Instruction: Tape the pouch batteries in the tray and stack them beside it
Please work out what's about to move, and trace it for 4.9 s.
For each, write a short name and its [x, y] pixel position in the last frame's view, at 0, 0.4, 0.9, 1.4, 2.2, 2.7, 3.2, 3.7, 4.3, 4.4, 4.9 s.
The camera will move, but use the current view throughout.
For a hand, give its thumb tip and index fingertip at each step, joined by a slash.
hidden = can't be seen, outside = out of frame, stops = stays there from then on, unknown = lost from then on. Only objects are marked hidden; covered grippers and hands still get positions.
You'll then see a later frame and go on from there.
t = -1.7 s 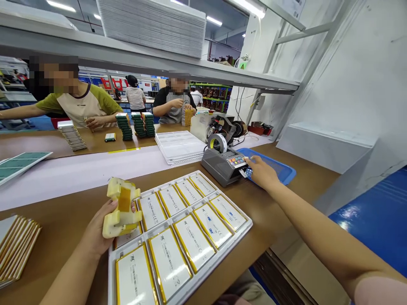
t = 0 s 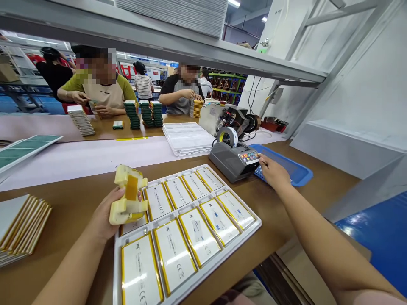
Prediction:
pale yellow plastic jig: [130, 196] [130, 194] [127, 198] [130, 198] [130, 197] [128, 197] [128, 199] [125, 200] [123, 201] [121, 200] [124, 197]
black tweezers: [265, 164] [269, 167] [275, 173] [162, 249] [267, 162] [262, 162] [220, 198] [135, 271] [154, 234] [173, 221] [242, 195]
strip of 3M double-sided tape: hidden hidden [251, 170] [174, 259] [173, 250] stops
strip of 3M double-sided tape: hidden hidden hidden hidden hidden [253, 171] [216, 207] [139, 282] [139, 274] stops
left hand: [128, 190]/[135, 186] [128, 190]/[135, 188] [126, 191]/[132, 186] [126, 193]/[133, 187] [127, 191]/[134, 187] [126, 190]/[133, 184] [125, 193]/[133, 188] [119, 195]/[130, 192] [116, 195]/[129, 193] [116, 194]/[129, 193] [122, 192]/[133, 190]
right hand: [259, 160]/[256, 155] [260, 163]/[258, 154] [254, 170]/[264, 167] [174, 266]/[150, 256] [262, 159]/[259, 155] [257, 163]/[257, 156] unknown

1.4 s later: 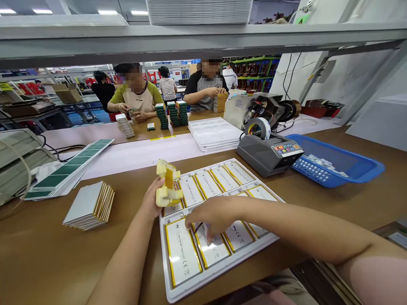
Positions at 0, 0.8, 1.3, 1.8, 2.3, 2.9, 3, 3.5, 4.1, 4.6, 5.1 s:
black tweezers: [198, 227] [309, 151] [302, 151] [251, 188] [178, 240] [190, 215] [205, 205] [277, 186] [268, 187] [266, 185] [269, 191]
strip of 3M double-sided tape: hidden hidden [291, 161] [247, 196] [181, 249] [180, 245] stops
left hand: [166, 179]/[170, 175] [166, 178]/[170, 175] [166, 177]/[170, 173] [165, 179]/[170, 176] [161, 181]/[168, 179] [159, 181]/[167, 180] [159, 180]/[167, 180] [163, 179]/[170, 177] [174, 180]/[181, 179] stops
right hand: [209, 242]/[189, 231] [302, 147]/[298, 144] [296, 152]/[296, 145] unknown

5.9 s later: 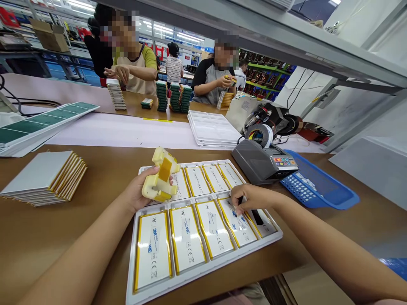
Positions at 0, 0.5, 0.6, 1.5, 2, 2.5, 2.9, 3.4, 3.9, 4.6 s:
black tweezers: [243, 201] [237, 204] [237, 203] [225, 203] [218, 203] [216, 206] [221, 205] [223, 207] [227, 224] [193, 210]
right hand: [235, 215]/[238, 211] [233, 214]/[235, 209] [233, 216]/[235, 209] [242, 227]/[243, 219] [213, 218]/[217, 211] [211, 221]/[215, 214] [215, 219]/[218, 211] [217, 223]/[221, 215] [224, 246]/[226, 236] [184, 227]/[189, 220]

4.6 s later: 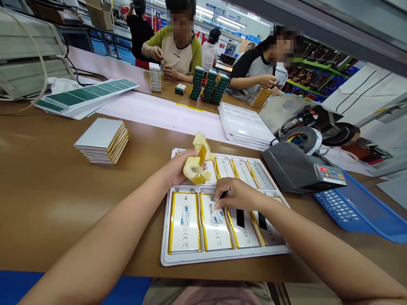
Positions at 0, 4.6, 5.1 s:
pale yellow plastic jig: [200, 159] [190, 149] [187, 151]
left hand: [201, 153]/[206, 157] [182, 144]/[192, 148] [177, 147]/[192, 154]

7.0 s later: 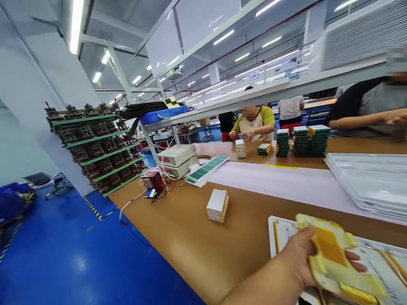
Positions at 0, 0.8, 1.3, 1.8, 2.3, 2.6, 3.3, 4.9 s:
pale yellow plastic jig: [331, 252] [314, 244] [315, 244] [310, 231] [311, 230] [313, 232] [307, 232] [278, 215]
yellow-edged pouch battery: hidden [312, 242] [312, 242] [301, 226] [305, 225] [306, 225] [304, 226] hidden
yellow-edged pouch battery: outside outside outside outside outside outside outside [278, 207]
strip of 3M double-sided tape: hidden [312, 240] [312, 242] [302, 226] [305, 225] [306, 225] [304, 226] hidden
left hand: [311, 226]/[351, 246] [293, 216]/[319, 225] [281, 212]/[326, 231] [295, 205]/[317, 211] [295, 203]/[316, 208] [295, 202]/[318, 209] [294, 204]/[311, 212] [276, 200]/[279, 195]

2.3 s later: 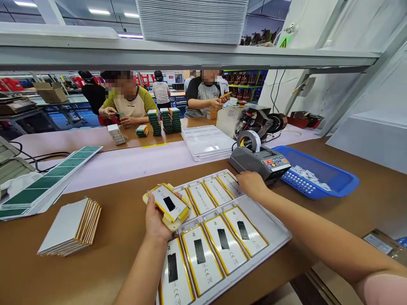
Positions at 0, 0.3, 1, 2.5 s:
pale yellow plastic jig: [168, 210] [169, 211] [166, 213] [138, 218]
yellow-edged pouch battery: [231, 184] [231, 184] [229, 184] [138, 207]
left hand: [153, 193]/[169, 188] [152, 193]/[170, 188] [153, 194]/[167, 193] [132, 203]/[137, 194]
right hand: [242, 180]/[240, 182] [233, 174]/[237, 177] [230, 176]/[233, 179] [225, 187]/[223, 187]

